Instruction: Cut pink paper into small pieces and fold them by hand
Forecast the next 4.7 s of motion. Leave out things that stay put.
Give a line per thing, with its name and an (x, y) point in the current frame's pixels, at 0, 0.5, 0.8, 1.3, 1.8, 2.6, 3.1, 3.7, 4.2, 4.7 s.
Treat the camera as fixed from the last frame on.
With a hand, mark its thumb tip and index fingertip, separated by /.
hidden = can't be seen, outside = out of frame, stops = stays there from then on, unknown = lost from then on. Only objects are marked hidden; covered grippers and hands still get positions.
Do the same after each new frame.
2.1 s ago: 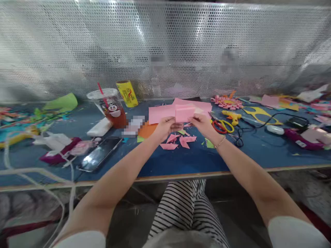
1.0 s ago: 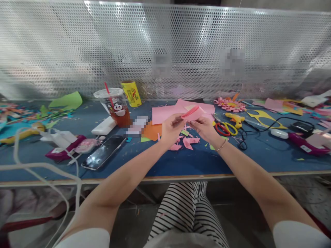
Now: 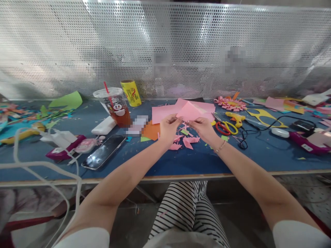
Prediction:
pink paper strip: (188, 112) (191, 117) (188, 120) (188, 120) (191, 123) (190, 121) (189, 126) (186, 121) stops
left hand: (183, 118)/(182, 115) (186, 120)/(184, 119) (184, 121)/(181, 115) (188, 124)/(186, 123) (190, 127)/(188, 126) (189, 128)/(187, 128) (186, 120)/(181, 127) (183, 116)/(182, 120) (185, 119)/(182, 126) (180, 117)/(179, 126)
right hand: (188, 122)/(189, 124) (196, 115)/(195, 110) (195, 120)/(194, 119) (194, 120)/(194, 121) (197, 117)/(197, 120) (198, 116)/(197, 116) (195, 119)/(194, 121) (190, 124)/(195, 127) stops

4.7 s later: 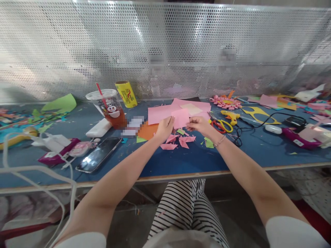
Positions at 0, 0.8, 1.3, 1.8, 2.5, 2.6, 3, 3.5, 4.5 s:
left hand: (175, 117)/(174, 126) (178, 120)/(173, 128) (175, 118)/(173, 125) (180, 121)/(176, 127) (176, 119)/(175, 124) (176, 121)/(175, 121) (181, 122)/(185, 121) (179, 124)/(177, 120) (182, 122)/(180, 121)
right hand: (185, 125)/(188, 126) (189, 119)/(191, 123) (185, 122)/(190, 125) (189, 118)/(188, 119) (186, 123)/(188, 124) (186, 124)/(187, 123) (185, 128)/(185, 125) (189, 123)/(187, 119) (190, 123)/(186, 119)

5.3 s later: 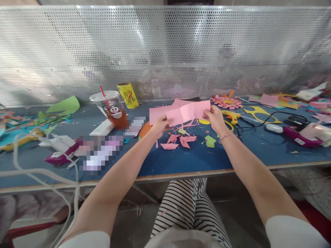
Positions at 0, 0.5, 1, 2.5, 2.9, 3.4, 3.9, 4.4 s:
pink paper strip: (186, 113) (185, 111) (185, 115) (181, 110) (170, 106) (167, 103) (175, 101) (192, 102)
red and yellow scissors: (226, 125) (226, 125) (226, 125) (217, 123) (203, 121) (190, 122) (195, 113) (205, 110)
left hand: (175, 120)/(173, 118) (171, 118)/(170, 118) (171, 118)/(170, 118) (166, 116)/(166, 113) (164, 114)/(162, 110) (163, 113)/(159, 110) (169, 115)/(162, 111) (185, 127)/(179, 119)
right hand: (203, 110)/(206, 110) (202, 111)/(204, 110) (201, 113)/(202, 111) (215, 122)/(221, 119) (203, 125)/(202, 119) (193, 131)/(187, 121) (195, 119)/(195, 112) (194, 114)/(200, 106)

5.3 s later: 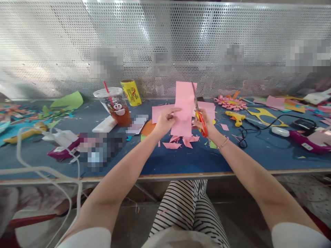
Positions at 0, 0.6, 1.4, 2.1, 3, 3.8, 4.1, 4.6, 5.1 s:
pink paper strip: (184, 109) (177, 110) (184, 112) (185, 112) (186, 113) (188, 113) (188, 114) stops
red and yellow scissors: (199, 116) (210, 120) (208, 126) stops
left hand: (176, 119)/(181, 111) (173, 120)/(175, 105) (179, 126)/(183, 110) (179, 126)/(183, 110) (180, 127)/(184, 111) (182, 128)/(186, 111) stops
right hand: (192, 122)/(196, 112) (209, 126)/(205, 119) (208, 132)/(200, 126) (208, 133)/(201, 127) (209, 134)/(203, 128) stops

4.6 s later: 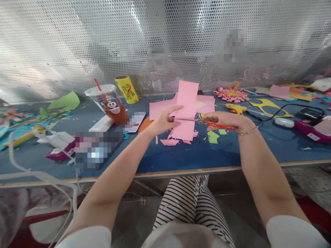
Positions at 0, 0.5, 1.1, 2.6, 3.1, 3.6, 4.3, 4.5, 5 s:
pink paper strip: (186, 110) (186, 111) (187, 111) (186, 112) (184, 112) (186, 112) (188, 116) stops

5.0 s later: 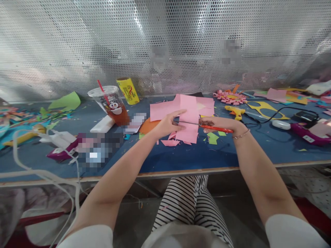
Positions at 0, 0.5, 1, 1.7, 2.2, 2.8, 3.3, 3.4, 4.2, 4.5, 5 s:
pink paper strip: (188, 117) (189, 116) (189, 114) (189, 112) (190, 113) (190, 114) (188, 111) (188, 110) (189, 108) (183, 103) (186, 104)
red and yellow scissors: (204, 126) (204, 126) (203, 126) (203, 126) (203, 126) (202, 125) (203, 124) (203, 124) (203, 125) (205, 123) (210, 109)
left hand: (184, 129)/(186, 110) (184, 128)/(187, 110) (183, 129)/(188, 111) (183, 128)/(188, 109) (183, 129)/(188, 111) (183, 129)/(188, 110) (182, 129)/(187, 109) (182, 129)/(187, 109) (183, 130)/(188, 109) (181, 127)/(183, 105) (183, 129)/(185, 107)
right hand: (202, 132)/(199, 129) (203, 133)/(198, 127) (203, 133)/(197, 126) (202, 133)/(198, 126) (202, 133)/(199, 127) (201, 133)/(199, 126) (203, 133)/(199, 125) (203, 133)/(198, 125) (202, 134)/(202, 127) (205, 130)/(202, 124) (204, 107)/(205, 108)

